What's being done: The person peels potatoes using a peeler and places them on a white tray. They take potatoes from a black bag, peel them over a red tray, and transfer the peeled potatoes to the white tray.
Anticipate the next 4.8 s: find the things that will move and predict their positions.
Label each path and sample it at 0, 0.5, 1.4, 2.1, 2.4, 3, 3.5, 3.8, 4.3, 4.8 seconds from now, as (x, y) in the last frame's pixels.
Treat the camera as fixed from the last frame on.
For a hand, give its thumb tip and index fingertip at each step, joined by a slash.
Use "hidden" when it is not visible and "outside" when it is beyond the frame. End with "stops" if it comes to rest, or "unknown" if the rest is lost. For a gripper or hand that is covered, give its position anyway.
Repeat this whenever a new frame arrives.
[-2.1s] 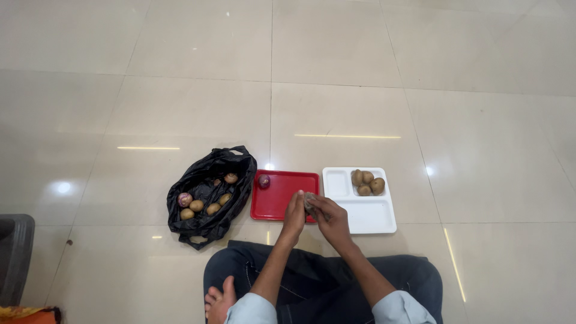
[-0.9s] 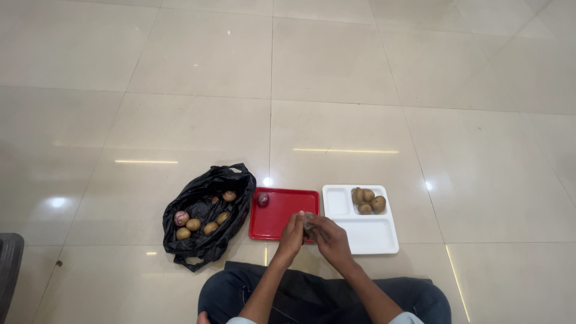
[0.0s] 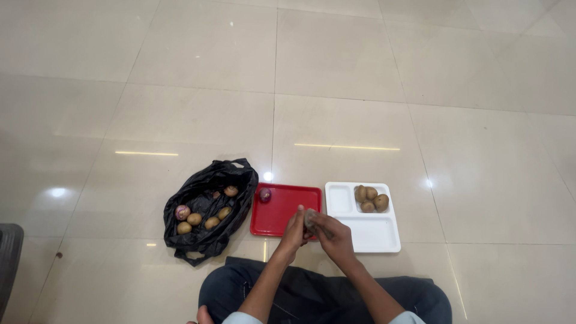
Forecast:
left hand: (301, 205)/(312, 225) (297, 207)/(310, 217) (300, 208)/(312, 217) (300, 207)/(310, 221) (303, 208)/(311, 219) (301, 207)/(312, 219) (298, 210)/(310, 218) (299, 208)/(309, 221) (296, 208)/(306, 214) (296, 205)/(307, 223)

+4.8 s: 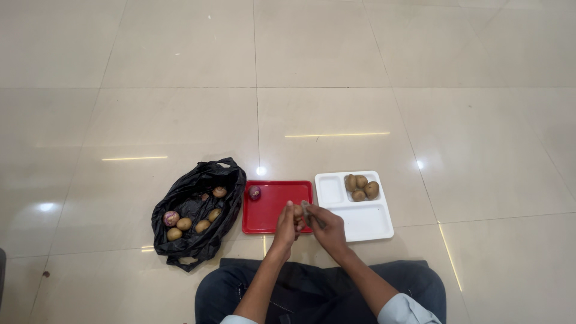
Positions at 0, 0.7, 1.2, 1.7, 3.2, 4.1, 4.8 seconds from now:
left hand: (288, 200)/(301, 216) (300, 205)/(305, 202) (309, 211)/(302, 199) (310, 216)/(303, 197) (308, 220)/(302, 204) (304, 219)/(298, 204) (305, 220)/(298, 208)

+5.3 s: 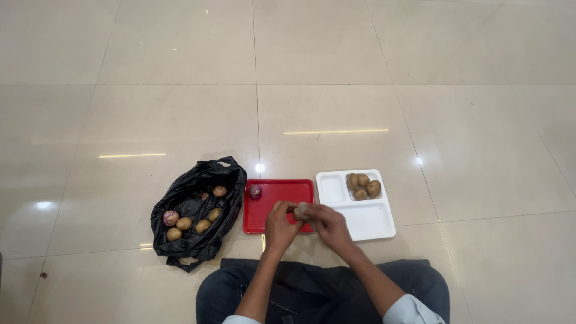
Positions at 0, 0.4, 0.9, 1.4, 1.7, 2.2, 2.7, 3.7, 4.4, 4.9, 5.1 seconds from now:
left hand: (306, 220)/(297, 209) (303, 218)/(294, 208) (304, 220)/(296, 207) (304, 220)/(297, 206) (303, 218)/(299, 206) (305, 221)/(302, 207) (306, 209)/(300, 197) (307, 213)/(293, 207) (307, 213)/(300, 206) stops

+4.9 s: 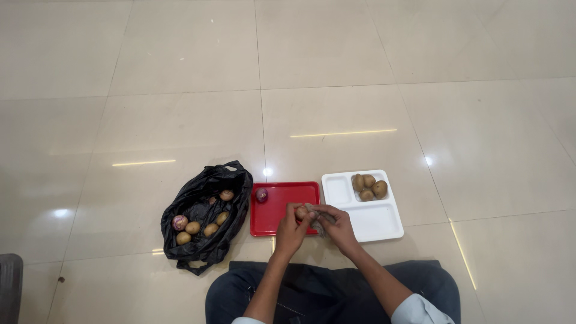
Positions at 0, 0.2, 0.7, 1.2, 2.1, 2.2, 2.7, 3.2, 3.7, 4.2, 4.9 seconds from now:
brown potato: (301, 212) (307, 214) (306, 213) (307, 210) (313, 210) (304, 209) (314, 211) (306, 208) stops
left hand: (314, 213)/(303, 206) (316, 214)/(306, 208) (318, 215)/(309, 206) (309, 209)/(308, 200) (316, 215)/(309, 199) (312, 215)/(306, 199) (313, 212)/(312, 198) (313, 211)/(307, 196) (313, 212)/(310, 196) stops

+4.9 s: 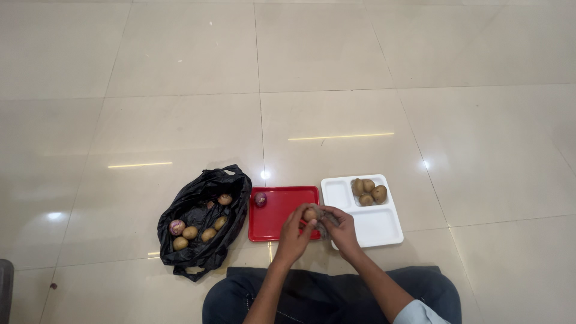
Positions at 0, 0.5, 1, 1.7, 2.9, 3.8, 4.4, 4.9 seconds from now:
brown potato: (310, 214) (305, 213) (307, 218) (300, 221) (301, 221) (295, 217) (300, 218) (303, 217)
small grey cloth: (320, 221) (317, 221) (318, 222) (313, 225) (314, 228) (309, 232) (315, 230) (316, 228)
left hand: (315, 220)/(311, 204) (313, 218)/(310, 202) (304, 212)/(310, 219) (296, 212)/(306, 224) (302, 212)/(302, 221) (297, 211)/(298, 212) (304, 216)/(299, 215) (312, 216)/(306, 208)
right hand: (321, 217)/(317, 208) (320, 221)/(316, 212) (321, 221)/(317, 211) (314, 227)/(314, 218) (315, 227)/(310, 216) (310, 233)/(306, 221) (315, 224)/(310, 213) (317, 222)/(312, 211)

